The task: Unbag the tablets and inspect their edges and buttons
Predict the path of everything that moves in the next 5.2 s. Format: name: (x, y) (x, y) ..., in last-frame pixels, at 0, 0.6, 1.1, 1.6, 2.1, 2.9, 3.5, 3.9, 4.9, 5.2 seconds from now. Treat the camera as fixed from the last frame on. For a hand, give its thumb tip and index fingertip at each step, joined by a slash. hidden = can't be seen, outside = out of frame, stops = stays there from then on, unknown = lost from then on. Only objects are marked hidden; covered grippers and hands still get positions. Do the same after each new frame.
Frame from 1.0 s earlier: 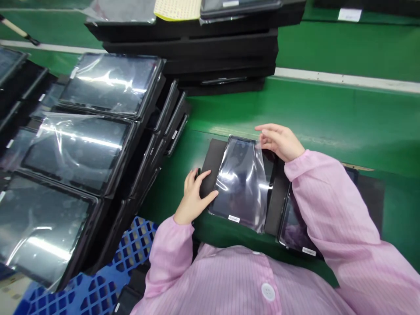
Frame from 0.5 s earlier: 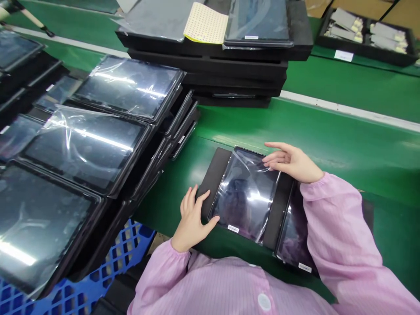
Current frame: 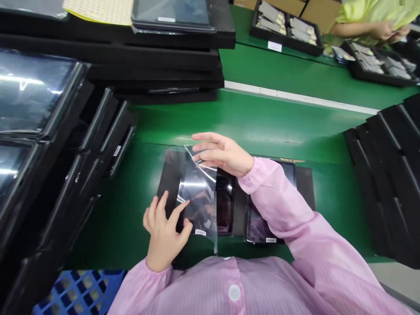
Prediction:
black tablet: (269, 203) (269, 203) (269, 203) (269, 203) (269, 203) (269, 203) (269, 203) (269, 203) (280, 219) (281, 229)
clear plastic film: (198, 197) (204, 192) (208, 190) (209, 193) (209, 193) (209, 186) (200, 185) (200, 186) (218, 203) (218, 203)
clear plastic film: (269, 203) (269, 203) (269, 203) (269, 203) (263, 190) (227, 223) (244, 226) (256, 203) (269, 216) (267, 223)
left hand: (182, 215)/(187, 203) (206, 192)/(186, 168) (233, 208)/(236, 187) (253, 232)/(254, 226) (236, 214)/(232, 228) (242, 217)/(237, 185) (235, 215)/(226, 190) (233, 214)/(227, 188) (253, 191)/(242, 180) (252, 194)/(245, 184)
right hand: (199, 158)/(193, 139) (242, 184)/(226, 180) (268, 208)/(253, 200) (299, 222)/(294, 211) (308, 227)/(299, 217) (260, 262)/(253, 288) (267, 259)/(259, 279) (286, 253)/(283, 239) (320, 234)/(330, 223) (333, 239)/(338, 237)

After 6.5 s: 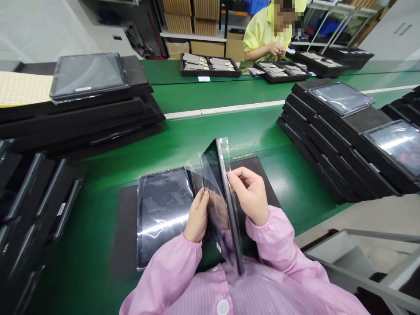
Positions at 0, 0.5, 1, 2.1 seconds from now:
black tablet: (222, 205) (224, 201) (185, 224) (174, 209)
clear plastic film: (214, 208) (219, 206) (183, 227) (174, 211)
left hand: (207, 190)/(210, 188) (209, 189)/(211, 186) (156, 219)/(156, 206) (151, 193)/(153, 191)
right hand: (225, 171)/(229, 184) (214, 190)/(225, 175) (204, 189)/(209, 193) (188, 174)/(194, 170)

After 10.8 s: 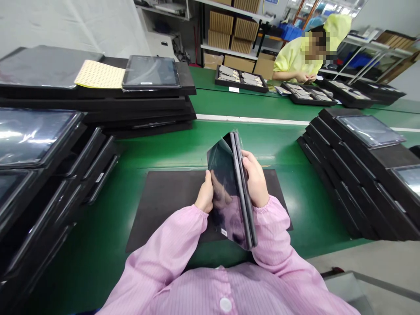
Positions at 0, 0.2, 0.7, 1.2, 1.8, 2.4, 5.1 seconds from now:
black tablet: (229, 189) (229, 195) (228, 213) (235, 217) (240, 223) (238, 227) (242, 205)
black tablet: (244, 189) (241, 195) (238, 213) (246, 218) (249, 224) (248, 227) (255, 205)
clear plastic film: (226, 191) (224, 197) (222, 213) (229, 217) (232, 229) (230, 233) (234, 205)
right hand: (242, 155)/(234, 153) (239, 159)/(231, 155) (241, 165)/(232, 147) (245, 171)/(244, 141) (249, 182)/(251, 151) (249, 190)/(252, 155) (280, 182)/(249, 177)

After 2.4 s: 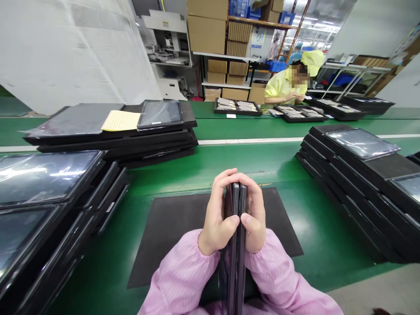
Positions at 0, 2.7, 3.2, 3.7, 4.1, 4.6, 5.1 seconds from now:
black tablet: (232, 249) (232, 227) (229, 191) (227, 197) (227, 202) (223, 210) (226, 208)
black tablet: (241, 249) (244, 227) (237, 188) (236, 196) (234, 201) (231, 209) (234, 208)
clear plastic film: (225, 255) (225, 228) (224, 195) (221, 201) (220, 206) (217, 212) (220, 211)
right hand: (241, 212)/(240, 180) (265, 203)/(236, 201) (246, 204)/(246, 201) (236, 197)/(240, 182) (240, 206)/(237, 187) (235, 217)/(229, 176) (233, 218)/(229, 165)

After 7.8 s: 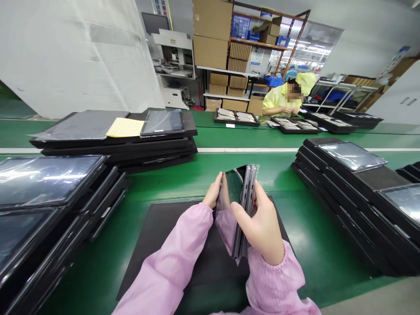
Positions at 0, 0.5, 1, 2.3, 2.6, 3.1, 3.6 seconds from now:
black tablet: (234, 210) (230, 224) (226, 227) (205, 201) (207, 201) (212, 199) (211, 201)
black tablet: (247, 212) (240, 225) (238, 227) (210, 200) (213, 200) (219, 197) (218, 198)
clear plastic film: (228, 214) (224, 226) (221, 224) (201, 211) (204, 210) (208, 206) (207, 207)
right hand: (233, 203)/(235, 177) (228, 222)/(233, 186) (225, 237)/(229, 189) (215, 263)/(205, 211) (219, 259)/(205, 215) (231, 257)/(220, 229) (231, 262)/(218, 231)

